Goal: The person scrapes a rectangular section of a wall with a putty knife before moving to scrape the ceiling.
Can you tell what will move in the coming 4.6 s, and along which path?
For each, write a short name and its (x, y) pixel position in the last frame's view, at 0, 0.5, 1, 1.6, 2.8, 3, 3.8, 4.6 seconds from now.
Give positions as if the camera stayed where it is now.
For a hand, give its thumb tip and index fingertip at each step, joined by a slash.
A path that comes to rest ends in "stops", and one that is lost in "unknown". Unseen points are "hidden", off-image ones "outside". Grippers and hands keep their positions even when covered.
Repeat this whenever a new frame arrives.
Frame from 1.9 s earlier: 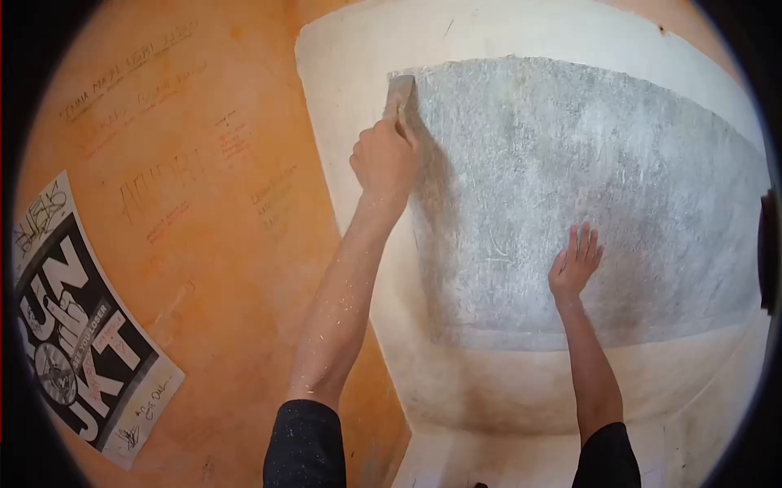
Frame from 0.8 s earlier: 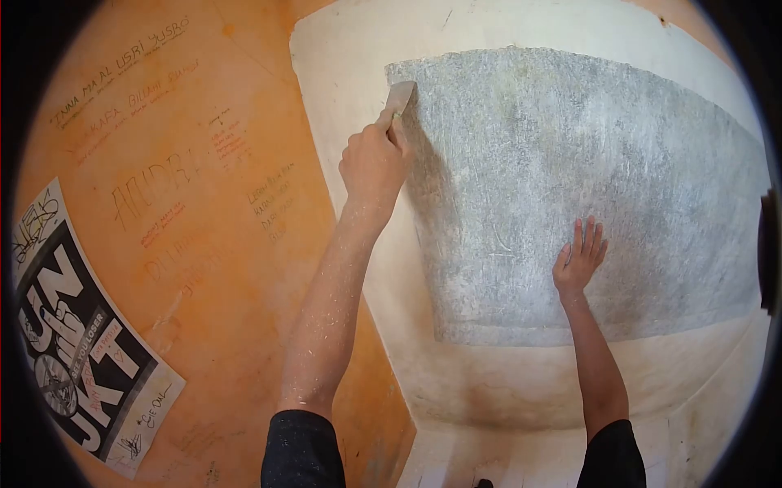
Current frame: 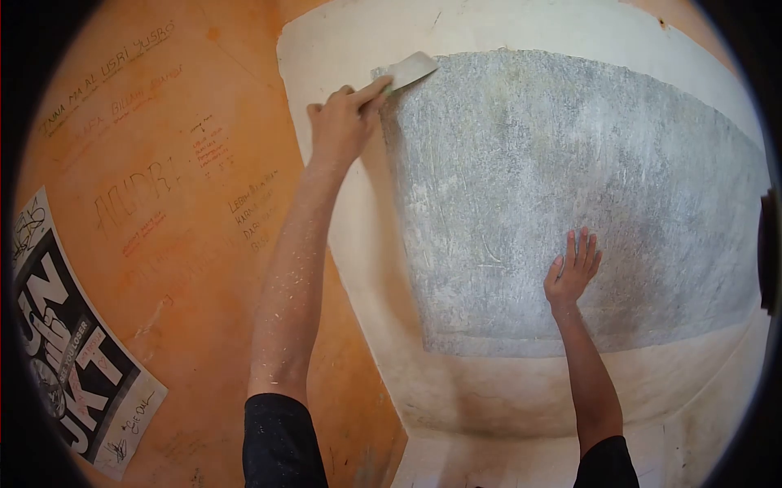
putty knife with green handle: (391, 81) (394, 90) (413, 129) (436, 232) (429, 325) (422, 357) (405, 361) (404, 361)
left hand: (377, 98)/(384, 82) (375, 109)/(384, 93) (396, 143)/(408, 126) (437, 256)/(429, 236) (432, 336)/(423, 320) (426, 369)/(418, 360) (401, 366)/(399, 359) (402, 369)/(400, 362)

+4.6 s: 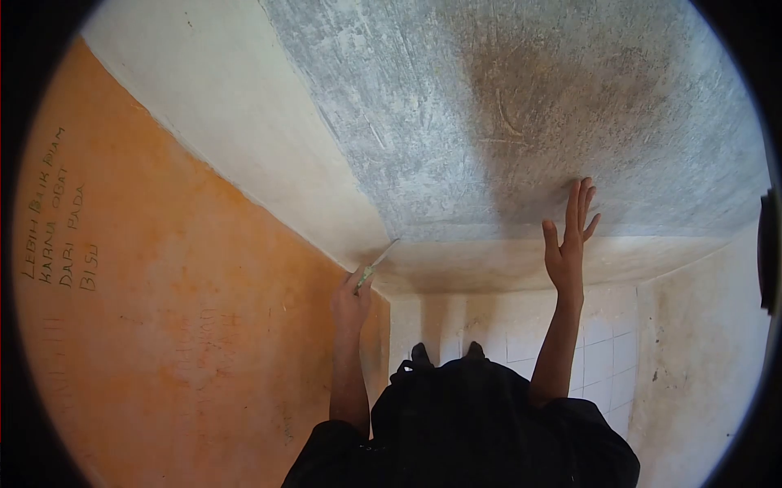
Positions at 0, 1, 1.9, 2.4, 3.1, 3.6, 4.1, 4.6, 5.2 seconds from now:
putty knife with green handle: (371, 267) (420, 266) (461, 265) (472, 266) (469, 265) (505, 262) (512, 261) (553, 259) (566, 257)
left hand: (372, 280)/(367, 269) (418, 278)/(416, 264) (459, 276)/(456, 263) (474, 278)/(469, 264) (469, 279)/(468, 261) (496, 276)/(497, 258) (508, 275)/(509, 257) (543, 274)/(548, 257) (561, 268)/(561, 253)
right hand: (545, 217)/(577, 182) (588, 219)/(611, 192) (625, 218)/(649, 195) (628, 220)/(658, 197) (639, 224)/(660, 200) (636, 226)/(656, 202) (646, 234)/(660, 207) (660, 234)/(670, 211) (667, 234)/(675, 212)

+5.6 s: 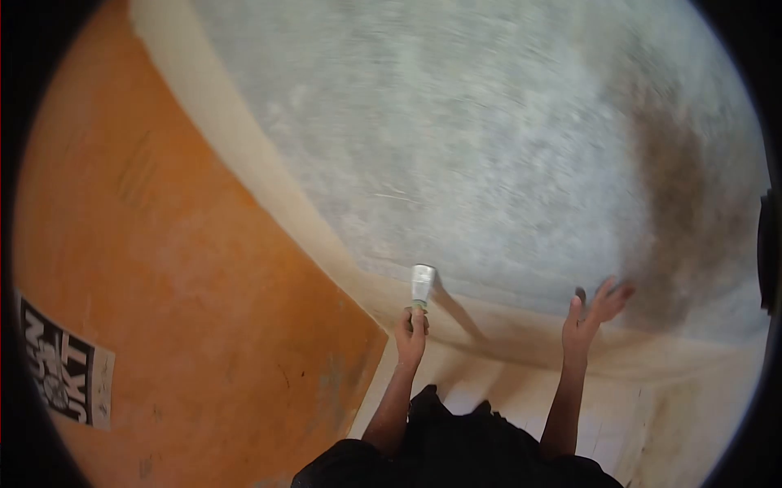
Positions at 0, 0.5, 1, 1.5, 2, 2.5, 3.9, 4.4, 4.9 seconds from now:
putty knife with green handle: (419, 299) (362, 266) (343, 262) (317, 235) (262, 168) (210, 116) (189, 89) (186, 84) (193, 92)
left hand: (425, 311)/(429, 314) (355, 272)/(369, 284) (339, 272)/(350, 286) (311, 254)/(315, 239) (263, 189)/(259, 166) (204, 130)/(215, 109) (184, 101)/(197, 88) (183, 97)/(192, 80) (188, 107)/(193, 86)
right hand: (579, 298)/(613, 278) (548, 269)/(599, 270) (482, 272)/(534, 261) (495, 267)/(544, 263) stops

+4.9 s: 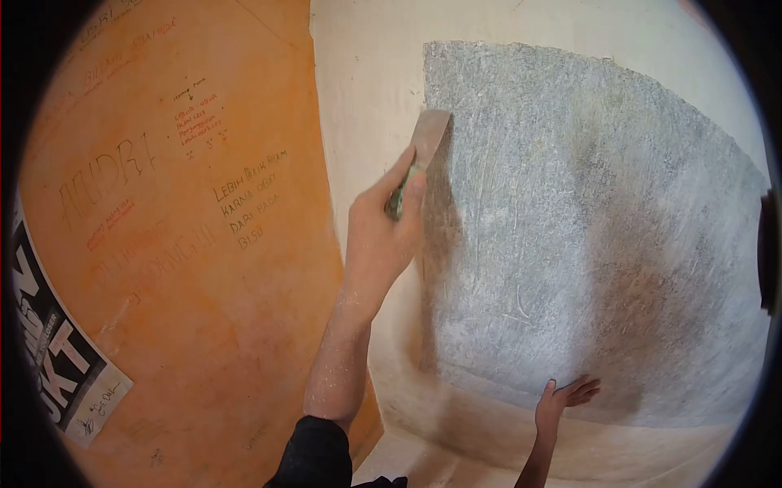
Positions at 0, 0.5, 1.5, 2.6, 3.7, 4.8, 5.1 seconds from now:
putty knife with green handle: (422, 160) (421, 147) (425, 122) (421, 100) (414, 93) (413, 79) (416, 83)
left hand: (423, 175)/(411, 149) (428, 156)/(415, 133) (428, 133)/(413, 121) (425, 114)/(412, 104) (418, 102)/(403, 86) (421, 88)/(407, 73) (417, 96)/(405, 82)

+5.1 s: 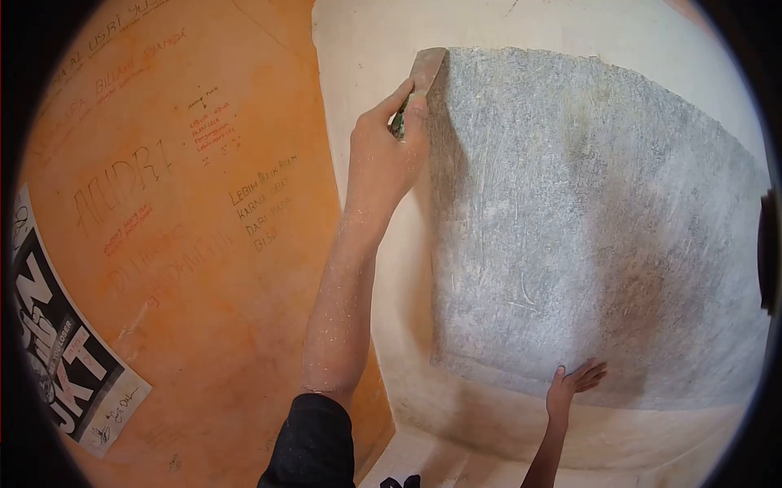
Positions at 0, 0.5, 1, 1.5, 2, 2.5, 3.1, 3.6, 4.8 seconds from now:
putty knife with green handle: (419, 89) (442, 245) (429, 259) (429, 252) (446, 303) (460, 314) (456, 355) (438, 331) (433, 224)
left hand: (422, 101)/(408, 87) (446, 259)/(432, 234) (433, 277)/(423, 256) (431, 268)/(423, 250) (434, 313)/(430, 281) (377, 323)/(373, 301) (393, 335)/(376, 309) stops
right hand: (563, 368)/(597, 360) (561, 369)/(594, 360) (565, 382)/(593, 362) (563, 382)/(592, 363) (453, 351)/(454, 338) (458, 336)/(450, 335) (447, 364)/(442, 371) (429, 339)/(424, 351) (437, 237)/(420, 255)

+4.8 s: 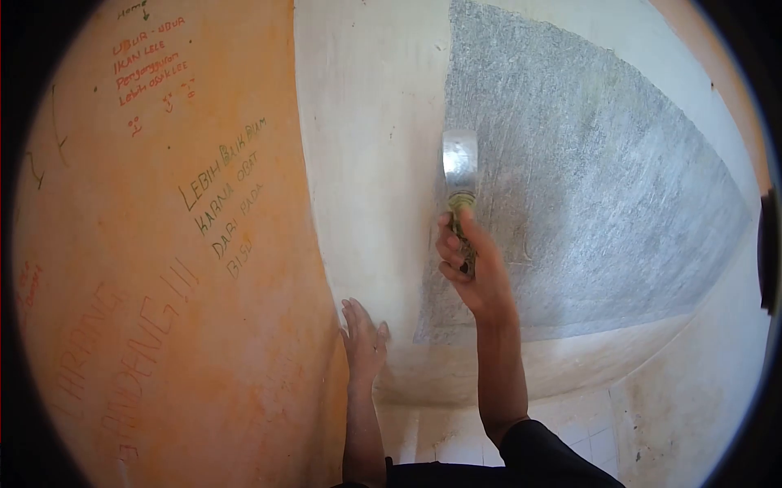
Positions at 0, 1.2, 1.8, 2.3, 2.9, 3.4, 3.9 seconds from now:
putty knife with green handle: (461, 196) (456, 207) (455, 199) (455, 193) (456, 194) (459, 159) (466, 139)
right hand: (469, 211)/(448, 233) (473, 210)/(448, 239) (471, 207)/(444, 236) (472, 200)/(444, 229) (472, 199)/(444, 227) (478, 167)/(446, 195) (482, 139)/(452, 170)

